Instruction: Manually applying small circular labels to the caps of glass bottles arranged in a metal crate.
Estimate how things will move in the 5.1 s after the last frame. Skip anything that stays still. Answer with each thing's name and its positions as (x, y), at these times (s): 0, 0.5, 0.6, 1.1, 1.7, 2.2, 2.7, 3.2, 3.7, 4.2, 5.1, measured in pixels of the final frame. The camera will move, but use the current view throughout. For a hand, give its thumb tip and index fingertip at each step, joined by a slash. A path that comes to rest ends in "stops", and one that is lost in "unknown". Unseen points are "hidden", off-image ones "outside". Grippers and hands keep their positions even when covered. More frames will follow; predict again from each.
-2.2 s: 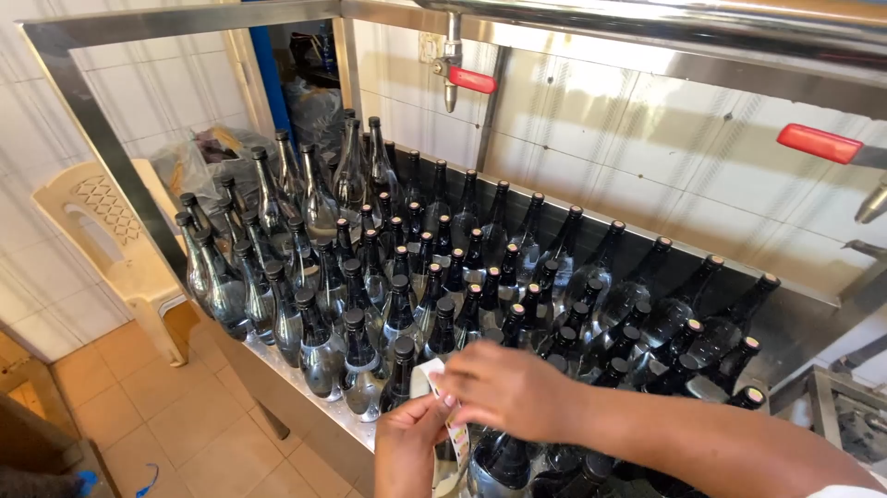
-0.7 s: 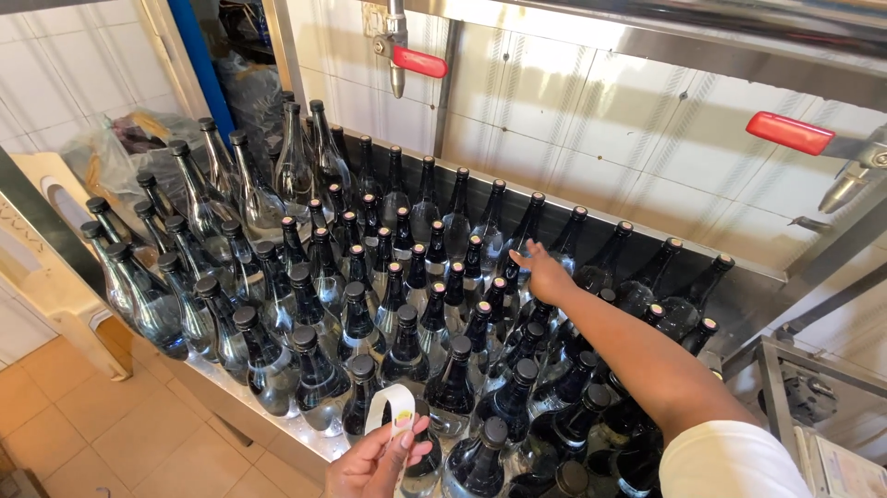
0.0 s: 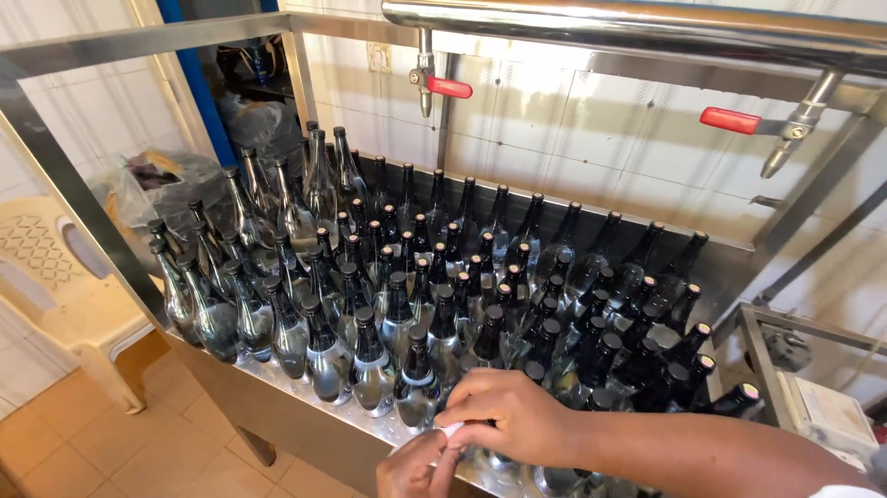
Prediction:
white label backing strip: (450, 433) (471, 424) (473, 421) (490, 402) (493, 403) (524, 407) (518, 393) (509, 386) (504, 392) (529, 390) (508, 396)
small round pink and yellow label: hidden (509, 326) (541, 302) (544, 295) hidden hidden (553, 299) stops
left hand: (458, 440)/(463, 439) (479, 446)/(479, 422) (479, 427)/(480, 414) (500, 409)/(500, 395) (500, 397)/(495, 390) (522, 417)/(522, 403) (521, 406)/(514, 389) (517, 399)/(510, 388) (514, 389)/(516, 391) (529, 400)/(528, 386) (519, 408)/(513, 394)
right hand: (448, 434)/(434, 418) (515, 322)/(508, 326) (540, 300)/(534, 301) (560, 317)/(537, 295) (552, 290)/(539, 279) (530, 404)/(519, 396) (562, 276)/(553, 266) (578, 289)/(545, 271) (555, 279)/(548, 271) (535, 383)/(521, 383) (566, 269)/(551, 249)

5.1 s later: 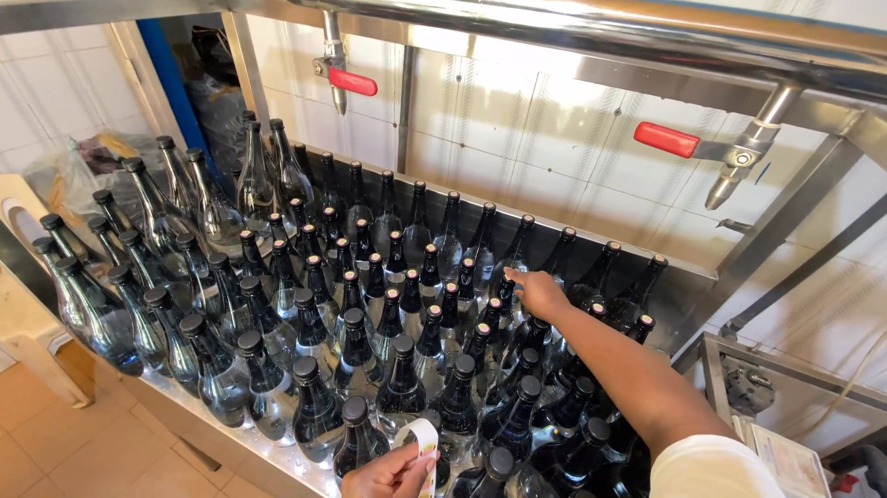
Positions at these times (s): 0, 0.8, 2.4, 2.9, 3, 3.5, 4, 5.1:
white label backing strip: (423, 443) (412, 458) hidden hidden hidden (443, 462) (436, 466) (434, 450)
right hand: (518, 293)/(505, 269) (404, 461)/(398, 444) (582, 388)/(531, 362) (580, 408)/(576, 413) (582, 403)/(578, 404) (591, 405)/(549, 364) (589, 395)/(534, 359) (453, 403)/(447, 406)

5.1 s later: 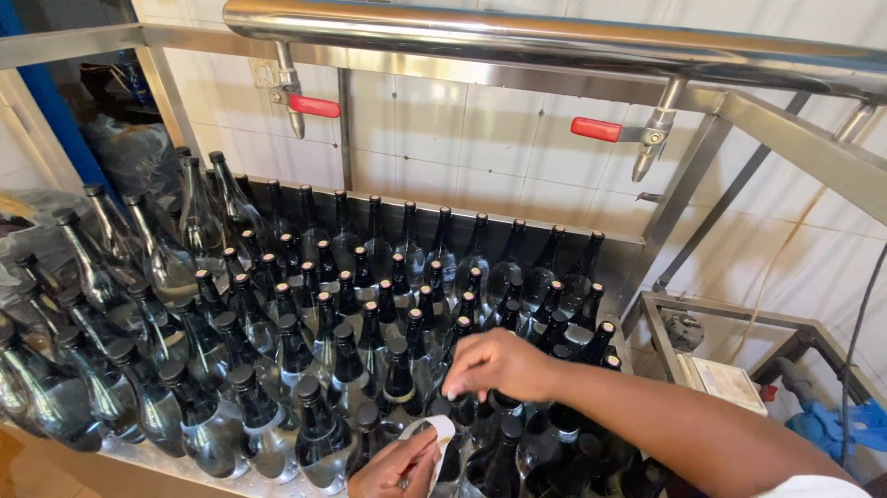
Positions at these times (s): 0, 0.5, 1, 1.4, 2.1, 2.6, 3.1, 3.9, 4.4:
white label backing strip: (437, 434) (429, 441) (438, 434) (429, 466) outside (477, 476) (524, 452) (550, 440) (550, 420)
left hand: (431, 455)/(433, 427) (427, 463)/(423, 438) (447, 454)/(440, 438) (428, 459)/(428, 461) outside (477, 459)/(480, 462) (508, 422)/(521, 432) (540, 412)/(547, 420) (554, 405)/(551, 403)
right hand: (452, 379)/(446, 383) (527, 318)/(503, 305) (539, 324)/(506, 304) (460, 368)/(457, 361) outside outside (549, 294)/(531, 259) (540, 290)/(500, 273) (587, 389)/(571, 370)

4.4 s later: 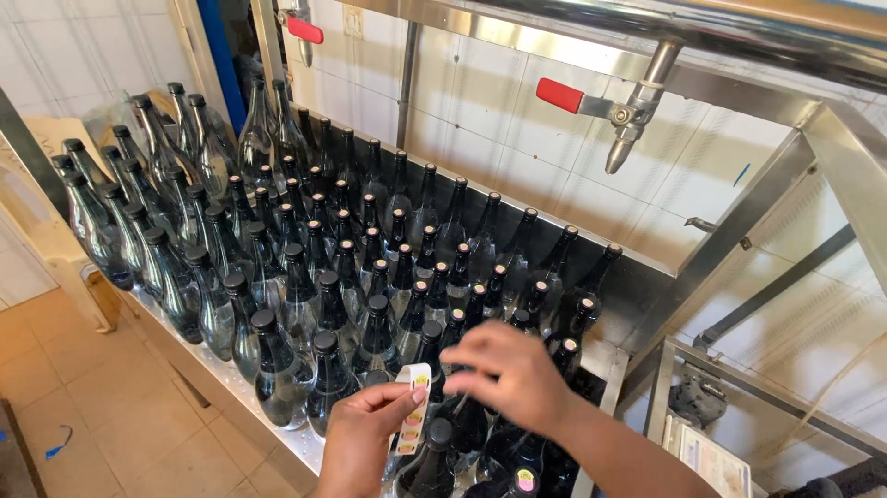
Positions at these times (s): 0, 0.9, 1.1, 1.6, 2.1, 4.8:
left hand: (422, 391)/(425, 389) (404, 391)/(414, 390) (408, 386)/(421, 389) (419, 389)/(429, 381) (439, 419)/(445, 397) unknown
right hand: (446, 384)/(442, 359) (510, 359)/(496, 336) (516, 362)/(495, 338) (517, 358)/(504, 331) (431, 405)/(424, 391) (491, 299)/(478, 262)

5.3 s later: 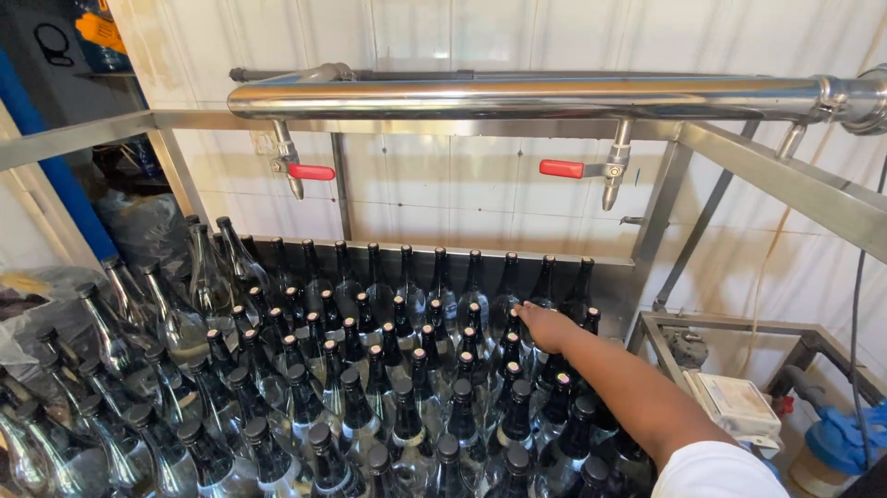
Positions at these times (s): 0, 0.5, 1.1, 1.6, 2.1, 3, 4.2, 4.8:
right hand: (539, 330)/(516, 305) (469, 374)/(453, 361) outside (586, 486)/(582, 451) (594, 482)/(583, 458) (592, 427)/(580, 414) outside outside

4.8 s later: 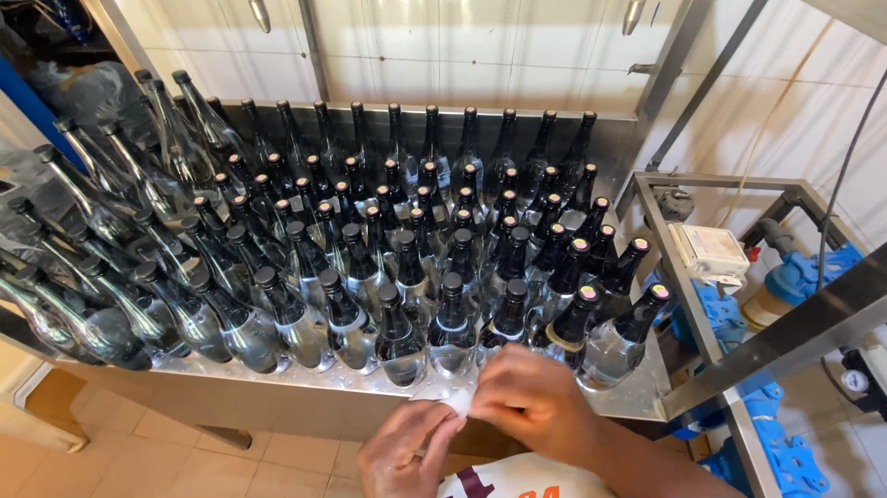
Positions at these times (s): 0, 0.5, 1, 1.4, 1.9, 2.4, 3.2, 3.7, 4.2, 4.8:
white label backing strip: (452, 400) (420, 411) (439, 396) (437, 391) (337, 412) (218, 464) outside outside outside outside
left hand: (461, 420)/(456, 407) (426, 433)/(428, 429) (450, 419)/(449, 413) (452, 422)/(442, 395) (462, 457)/(409, 401) (252, 478)/(262, 465) outside outside outside outside
right hand: (473, 409)/(475, 408) (532, 279)/(528, 290) (513, 283)/(510, 273) (529, 269)/(518, 259) (402, 432)/(358, 364) (202, 454)/(240, 472) outside outside outside outside

